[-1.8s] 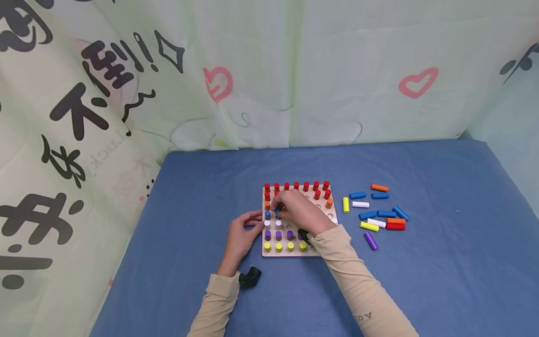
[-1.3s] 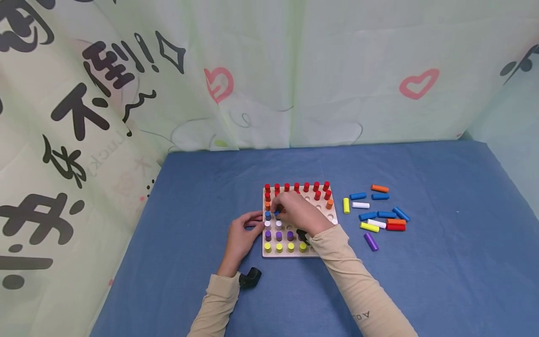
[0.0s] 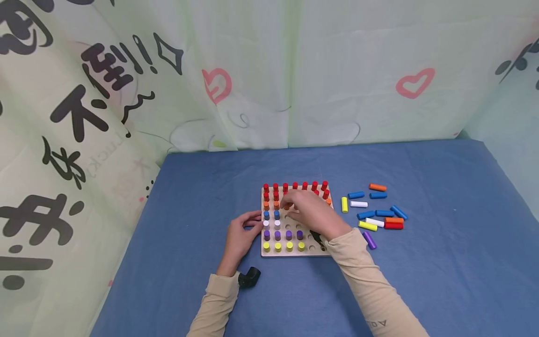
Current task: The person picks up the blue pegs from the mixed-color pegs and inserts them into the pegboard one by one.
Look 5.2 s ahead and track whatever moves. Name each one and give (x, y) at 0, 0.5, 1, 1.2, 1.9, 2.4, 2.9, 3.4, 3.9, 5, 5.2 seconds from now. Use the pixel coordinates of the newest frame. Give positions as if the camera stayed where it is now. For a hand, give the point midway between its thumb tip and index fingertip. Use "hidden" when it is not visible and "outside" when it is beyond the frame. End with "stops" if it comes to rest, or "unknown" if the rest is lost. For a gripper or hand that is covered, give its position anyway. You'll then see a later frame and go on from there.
right hand: (290, 212) (298, 210) (309, 210) (313, 210) (326, 211) (336, 212) (344, 212) (351, 214) (358, 215) stops

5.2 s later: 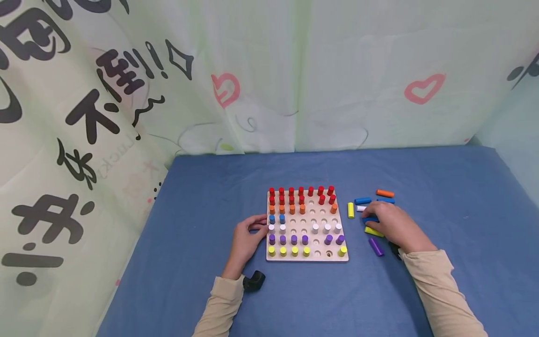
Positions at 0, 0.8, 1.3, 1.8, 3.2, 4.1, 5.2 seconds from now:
blue peg: (370, 219) (364, 216) (358, 214) (351, 211) (335, 208) (323, 209) (311, 210)
right hand: (368, 222) (363, 218) (359, 215) (353, 212) (338, 211) (327, 211) (314, 212)

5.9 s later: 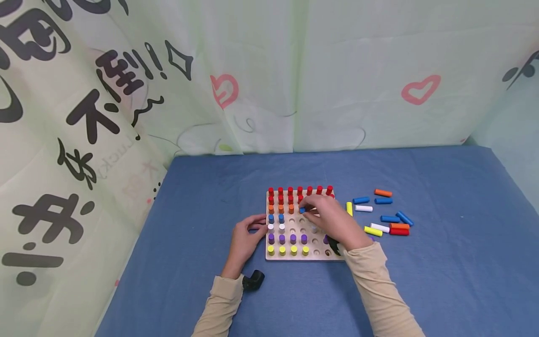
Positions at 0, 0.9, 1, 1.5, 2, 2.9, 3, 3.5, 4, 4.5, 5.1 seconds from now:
blue peg: (303, 211) (297, 212) (296, 212) (293, 214) stops
right hand: (307, 213) (301, 214) (300, 214) (297, 216) (294, 217) (295, 217) (296, 217) (298, 216) (306, 213) (314, 210) (323, 206)

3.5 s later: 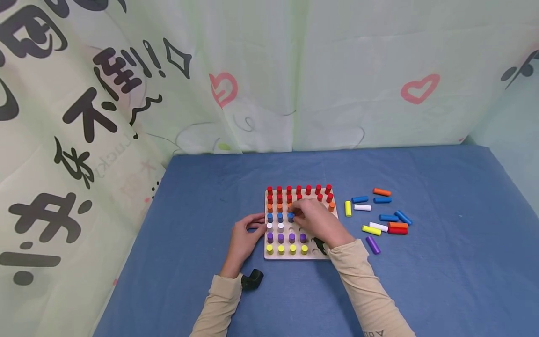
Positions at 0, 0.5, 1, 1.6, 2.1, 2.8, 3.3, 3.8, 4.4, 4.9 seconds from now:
right hand: (297, 216) (304, 213) (312, 210) (322, 206) (332, 207) (346, 205) (352, 203) (355, 202) stops

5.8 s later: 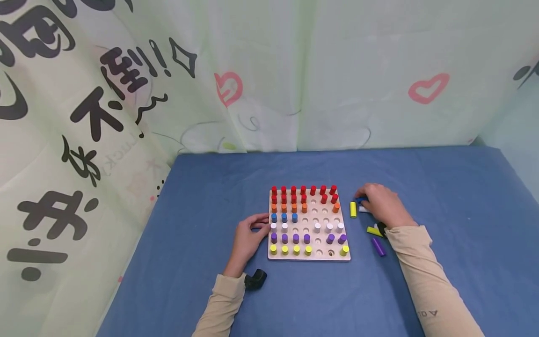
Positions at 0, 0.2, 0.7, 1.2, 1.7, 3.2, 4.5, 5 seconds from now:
blue peg: (361, 199) (361, 199) (358, 199) (356, 199) (353, 199) (332, 202) (316, 208) (311, 211)
right hand: (363, 200) (362, 199) (360, 199) (358, 200) (355, 202) (334, 204) (318, 211) (314, 213)

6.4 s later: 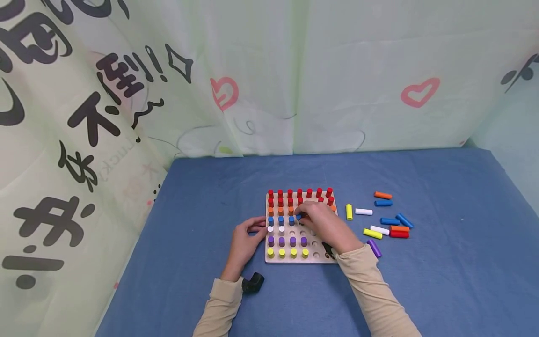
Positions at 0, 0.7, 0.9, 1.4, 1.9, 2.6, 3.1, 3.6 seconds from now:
right hand: (303, 219) (303, 219) (305, 219) (304, 219) (305, 221) (307, 220) (312, 219) (318, 217)

